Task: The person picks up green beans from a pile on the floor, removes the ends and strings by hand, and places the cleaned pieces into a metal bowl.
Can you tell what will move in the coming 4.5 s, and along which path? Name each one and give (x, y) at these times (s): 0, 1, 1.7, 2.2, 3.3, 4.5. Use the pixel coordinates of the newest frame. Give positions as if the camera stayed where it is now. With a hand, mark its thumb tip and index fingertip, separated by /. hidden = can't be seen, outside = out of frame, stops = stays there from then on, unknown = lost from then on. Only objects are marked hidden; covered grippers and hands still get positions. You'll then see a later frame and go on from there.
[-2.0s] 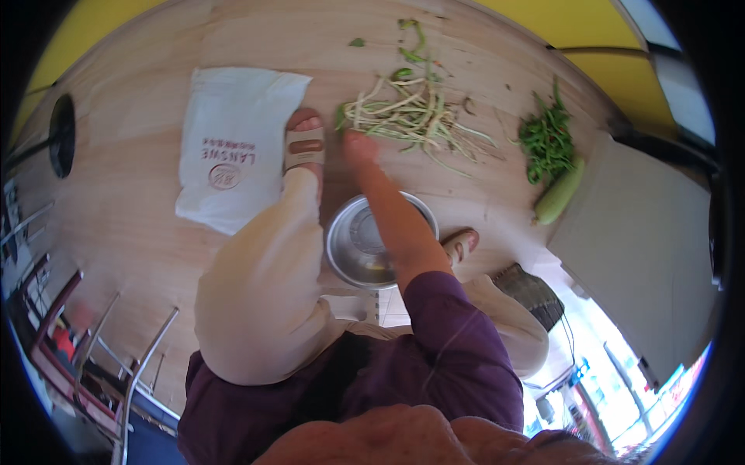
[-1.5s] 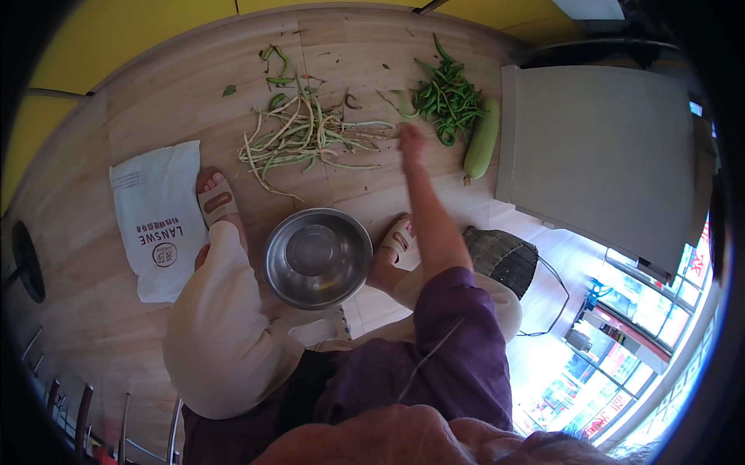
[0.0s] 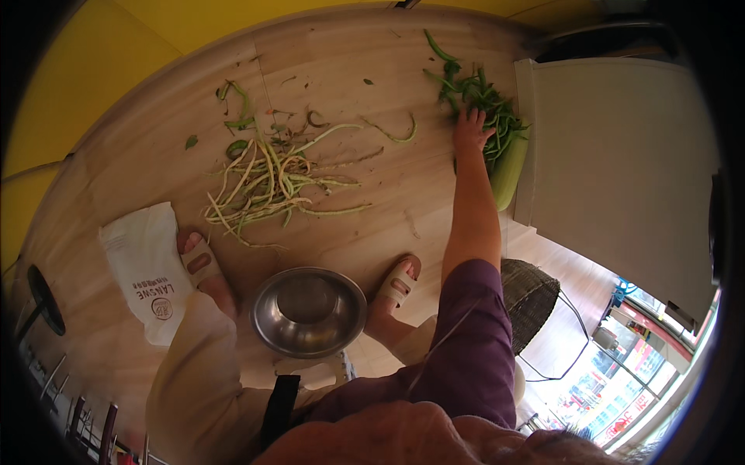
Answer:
metal bowl: (309, 312) (309, 312) (315, 285) (347, 345) (344, 273) (423, 252)
long green bean: hidden (244, 366) (247, 402) (296, 380) (230, 379) (252, 370)
left hand: (231, 332)/(233, 338) (228, 342)/(229, 327) (217, 360)/(229, 350) (281, 342)/(290, 339) (195, 340)/(198, 327) (248, 332)/(259, 324)
right hand: (455, 128)/(461, 110) (260, 331)/(259, 322) (367, 260)/(367, 252) (335, 310)/(332, 306) (275, 291)/(278, 275) (280, 355)/(274, 359)

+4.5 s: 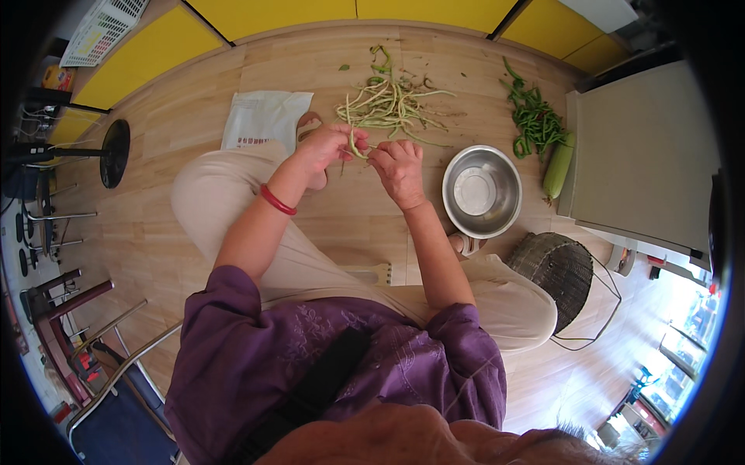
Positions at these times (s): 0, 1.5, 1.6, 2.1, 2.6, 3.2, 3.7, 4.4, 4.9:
long green bean: (354, 148) (469, 174) (478, 177) (484, 196) stops
long green bean: (421, 139) (421, 139) (421, 139) (406, 137) (410, 164) (414, 151) (408, 156) (375, 149) (412, 148)
left hand: (360, 136)/(367, 140) (371, 172)/(370, 168) (372, 175)/(369, 165) (376, 180)/(375, 178) (396, 155)/(405, 137) (392, 156)/(396, 147) (406, 155)/(405, 153) (388, 126)/(393, 130) (407, 145)/(411, 142)
right hand: (373, 162)/(371, 155) (465, 172)/(463, 169) (475, 177)/(475, 170) (411, 157)/(407, 148) (397, 143)/(391, 141) (439, 150)/(435, 152) (416, 155)/(417, 154) (388, 166)/(385, 159) (418, 152)/(421, 146)

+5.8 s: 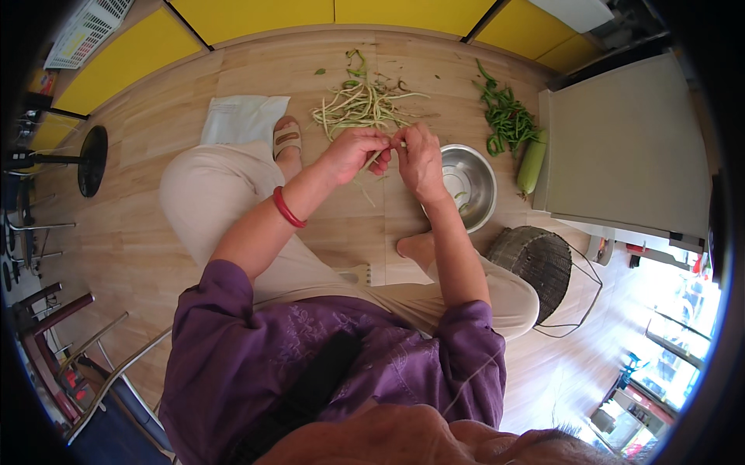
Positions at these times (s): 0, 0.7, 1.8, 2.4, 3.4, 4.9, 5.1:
long green bean: (376, 156) (370, 162) (390, 150) (383, 149) (380, 152) (352, 173) (353, 169)
left hand: (386, 139)/(391, 147) (382, 142)/(385, 145) (380, 157)/(382, 158) (375, 149)/(378, 153) (377, 155)/(376, 157) (370, 147)/(376, 152) (370, 146)/(377, 153)
right hand: (396, 144)/(398, 139) (382, 161)/(377, 156) (407, 136)/(407, 139) (396, 156)/(396, 149) (386, 156)/(388, 154) (402, 142)/(398, 141) (382, 149)/(382, 150)

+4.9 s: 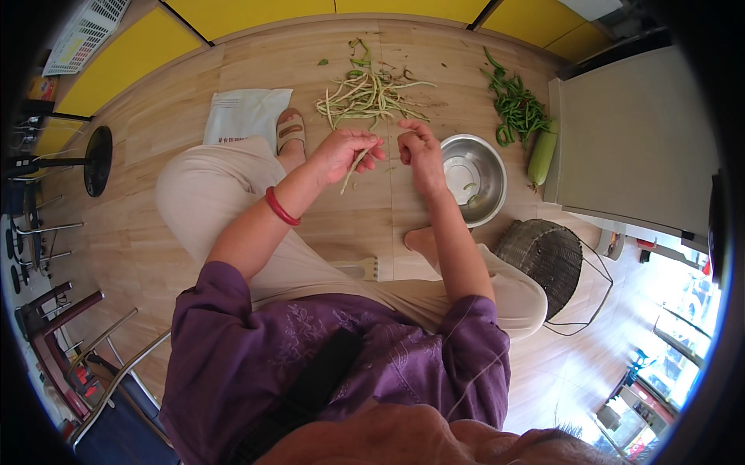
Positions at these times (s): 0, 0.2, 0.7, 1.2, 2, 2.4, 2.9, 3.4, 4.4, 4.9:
long green bean: (355, 166) (356, 162) (350, 166) (359, 150) (345, 152) (359, 168) (413, 164) hidden hidden hidden
long green bean: hidden hidden hidden hidden hidden hidden hidden hidden (370, 136) (370, 160)
left hand: (373, 139)/(380, 144) (373, 138)/(381, 145) (370, 142)/(378, 148) (369, 137)/(373, 146) (351, 137)/(357, 144) (361, 160)/(361, 167) (374, 168)/(374, 165) (342, 214)/(345, 182) (351, 136)/(354, 116) (350, 162)/(350, 156)
right hand: (406, 133)/(402, 132) (386, 141)/(385, 142) (367, 163)/(364, 159) (422, 128)/(417, 127) (355, 179)/(359, 173) (367, 172)/(363, 168) (422, 149)/(416, 149) (411, 155)/(409, 145) (394, 145)/(382, 141) (419, 154)/(412, 162)

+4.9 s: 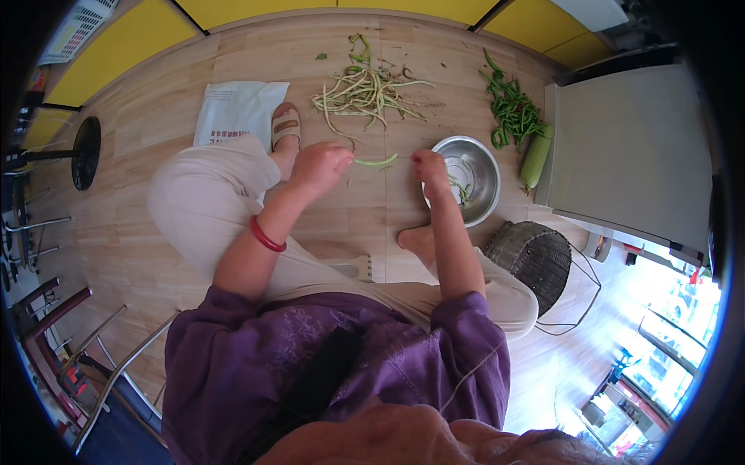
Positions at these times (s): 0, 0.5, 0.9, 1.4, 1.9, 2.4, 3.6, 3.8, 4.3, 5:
long green bean: (370, 162) (354, 158) (355, 167) (364, 178) (356, 171) hidden hidden hidden hidden hidden
long green bean: hidden hidden hidden hidden hidden hidden (379, 89) (355, 135) (367, 129) (359, 141)
left hand: (350, 163)/(350, 157) (335, 159)/(334, 156) (346, 167)/(345, 164) (348, 183)/(346, 185) (352, 170)/(351, 172) (369, 179)/(370, 175) (351, 131)/(353, 127) (348, 107)/(351, 105) (359, 133)/(363, 127) (357, 131)/(363, 127)
right hand: (417, 155)/(410, 163) (376, 167)/(374, 167) (371, 168)/(366, 171) (397, 148)/(388, 151) (363, 165)/(358, 169) (430, 148)/(430, 139) (377, 116)/(384, 106) (356, 154)/(362, 140) (381, 131)/(374, 120) (374, 152)/(367, 159)

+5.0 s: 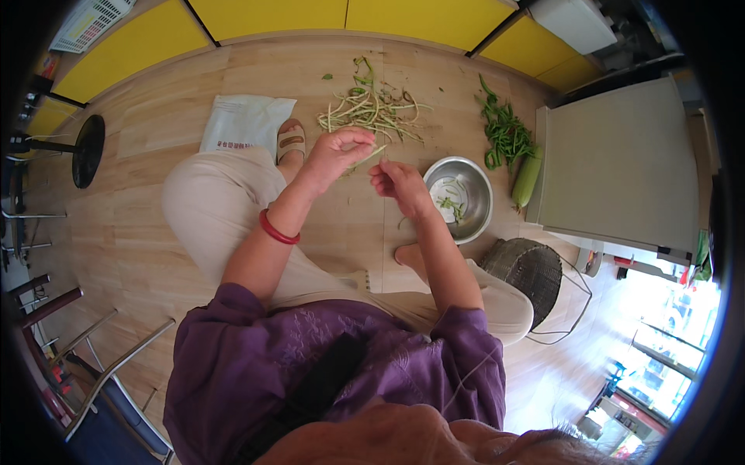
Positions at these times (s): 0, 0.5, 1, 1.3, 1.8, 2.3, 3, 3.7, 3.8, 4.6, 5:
long green bean: (368, 157) (369, 178) (379, 192) (366, 191) (365, 180) (373, 174) (362, 179) (363, 185) (365, 181) (371, 182) (380, 185)
left hand: (368, 147)/(373, 143) (356, 171)/(350, 180) (363, 191)/(361, 192) (357, 187)/(354, 188) (362, 186)/(358, 185) (358, 178)/(356, 176) (354, 177)/(350, 180) (359, 181)/(358, 191) (356, 179)/(355, 188) (368, 186)/(364, 189) (372, 192)/(371, 186)
right hand: (380, 168)/(373, 174) (398, 183)/(395, 192) (398, 173)/(387, 173) (377, 197)/(378, 199) (374, 178)/(371, 175) (395, 173)/(389, 174) (376, 184)/(376, 180) (372, 183)/(372, 182) (376, 180)/(376, 180) (376, 179)/(371, 186) (446, 181)/(444, 175)

